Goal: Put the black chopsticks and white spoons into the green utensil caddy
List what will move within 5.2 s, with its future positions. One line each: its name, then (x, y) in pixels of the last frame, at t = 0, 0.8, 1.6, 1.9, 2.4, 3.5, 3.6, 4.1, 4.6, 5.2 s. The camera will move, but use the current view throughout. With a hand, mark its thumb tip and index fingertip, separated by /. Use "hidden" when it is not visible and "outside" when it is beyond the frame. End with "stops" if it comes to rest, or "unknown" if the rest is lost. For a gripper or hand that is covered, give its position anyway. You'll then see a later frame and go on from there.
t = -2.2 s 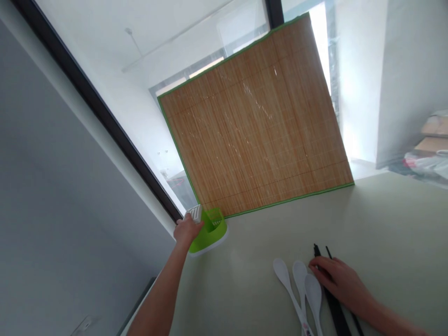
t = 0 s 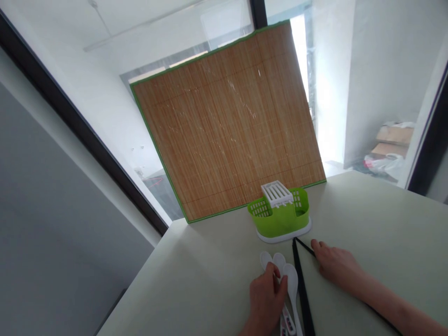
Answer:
pair of black chopsticks: (340, 280) (324, 235) (319, 242) (319, 245) (306, 245) (237, 174) (243, 180) (261, 197) stops
pair of black chopsticks: (304, 290) (304, 290) (304, 290) (304, 290) (304, 290) (304, 290) (304, 290) (304, 290) (304, 290) (337, 285)
left hand: (283, 278)/(280, 280) (280, 271)/(283, 268) (318, 232)/(317, 219) (319, 230)/(318, 221) (300, 230)/(302, 226) (230, 166)/(228, 162) (237, 170)/(236, 167) (258, 188)/(257, 188) (261, 191)/(258, 192) (247, 219)/(248, 215)
right hand: (328, 261)/(315, 250) (320, 232)/(323, 237) (314, 241)/(313, 246) (314, 243)/(312, 245) (303, 255)/(301, 257) (303, 250)/(298, 247) (302, 252)/(297, 250) (299, 268)/(302, 274) (305, 283)/(300, 281) (321, 267)/(307, 256)

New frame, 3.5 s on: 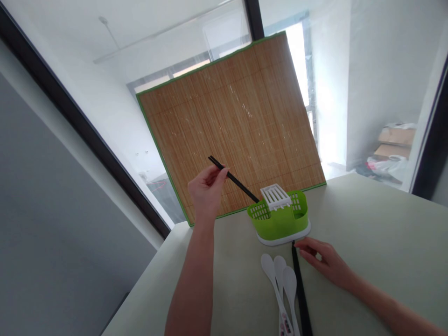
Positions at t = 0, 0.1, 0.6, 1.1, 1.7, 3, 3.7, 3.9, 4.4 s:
pair of black chopsticks: (234, 179) (241, 184) (260, 200) stops
pair of black chopsticks: (302, 291) (302, 291) (302, 291) (302, 291) (334, 287) (334, 265) (313, 235) (312, 239) (301, 254)
left hand: (229, 171)/(226, 167) (236, 174)/(235, 171) (258, 191)/(257, 191) (261, 194)/(258, 195) (247, 222)/(248, 217) (252, 221)/(254, 216) (278, 233)/(282, 229) (284, 237)/(287, 232) (301, 250)/(303, 241)
right hand: (302, 252)/(297, 250) (300, 254)/(296, 252) (299, 271)/(301, 277) (304, 286)/(299, 284) (321, 270)/(307, 259) (324, 257)/(321, 256) (315, 238)/(318, 243) (311, 241)/(313, 244) (304, 260)/(303, 262)

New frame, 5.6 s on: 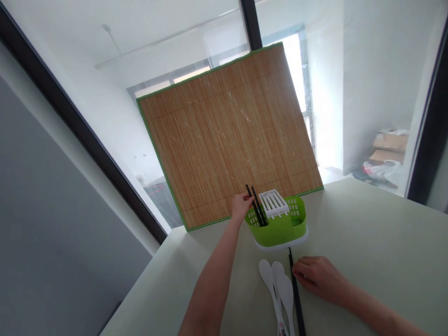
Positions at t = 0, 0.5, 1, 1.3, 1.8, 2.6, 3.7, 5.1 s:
pair of black chopsticks: (296, 294) (296, 294) (298, 299) (314, 299) (339, 293) (308, 249) (290, 259) (254, 206)
left hand: (253, 197)/(253, 197) (258, 200)/(255, 202) (241, 223)/(243, 219) (240, 225)/(242, 221) (246, 226)/(248, 221) (269, 236)/(272, 232) (288, 252)/(291, 246) (255, 202)/(253, 202)
right hand: (297, 273)/(298, 279) (298, 275)/(295, 280) (297, 289)/(297, 292) (311, 283)/(305, 284) (326, 274)/(321, 271) (312, 250)/(303, 241) (294, 269)/(291, 271) (296, 276)/(289, 279)

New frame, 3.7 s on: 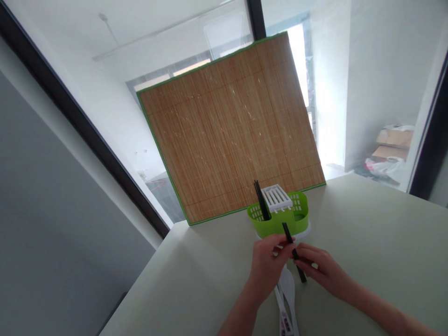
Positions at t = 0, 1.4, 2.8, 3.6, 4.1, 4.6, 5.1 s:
pair of black chopsticks: (294, 252) (256, 201) stops
white plastic spoon: (290, 301) (290, 301) (297, 298) (303, 278) (301, 268) (246, 195) (257, 208)
left hand: (291, 246)/(294, 240) (257, 197)/(255, 198) (270, 259)/(274, 252) (293, 276)/(289, 261) (291, 269)/(294, 268) (233, 188)/(232, 190) (249, 203)/(248, 205)
right hand: (297, 262)/(293, 264) (298, 270)/(291, 272) (294, 270)/(301, 279) (307, 257)/(306, 259) (308, 266)/(305, 264) (300, 269)/(293, 265) (298, 277)/(290, 275)

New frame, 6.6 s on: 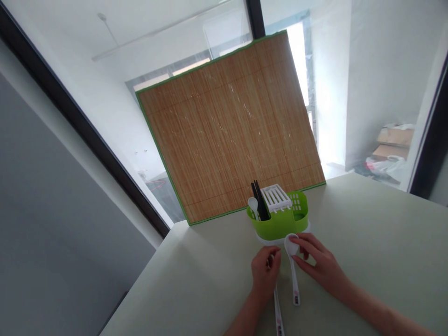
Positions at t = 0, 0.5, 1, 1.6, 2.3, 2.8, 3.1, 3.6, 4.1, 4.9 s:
white spoon with patterned handle: (293, 266) (294, 270) (257, 217) (254, 207) stops
white spoon with patterned handle: (277, 299) (277, 299) (277, 299) (277, 299) (277, 299) (273, 291) (271, 291) (283, 287) (284, 284) (248, 200)
left hand: (279, 254)/(281, 253) (286, 256)/(289, 256) (247, 211)/(247, 214) (248, 205)/(247, 208) (256, 233)/(255, 238) (272, 263)/(270, 256) (269, 257)/(269, 262) (269, 260)/(271, 260) (271, 270)/(274, 268) (237, 197)/(234, 195)
right hand: (297, 255)/(290, 241) (298, 263)/(289, 252) (304, 263)/(296, 251) (299, 267)/(289, 263) (297, 270)/(288, 269) (295, 271)/(288, 273) (292, 276)/(287, 273) (289, 289)/(285, 292) (286, 301)/(293, 308) (293, 294)/(285, 287)

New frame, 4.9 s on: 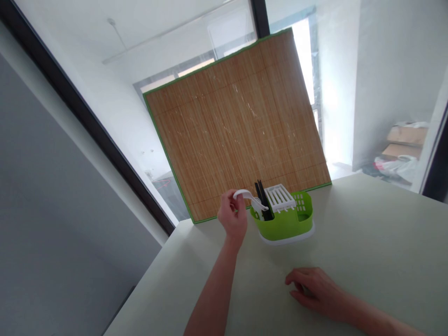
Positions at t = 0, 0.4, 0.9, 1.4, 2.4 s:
white spoon with patterned handle: (251, 199) (255, 203) (257, 206) stops
left hand: (240, 196)/(238, 194) (248, 197)/(247, 195) (253, 205)/(252, 195) (280, 261)/(278, 265) (289, 279)/(286, 283)
right hand: (296, 294)/(288, 287) (298, 294)/(290, 291) (299, 291)/(291, 291) (299, 291)/(294, 294) (277, 213)/(298, 193)

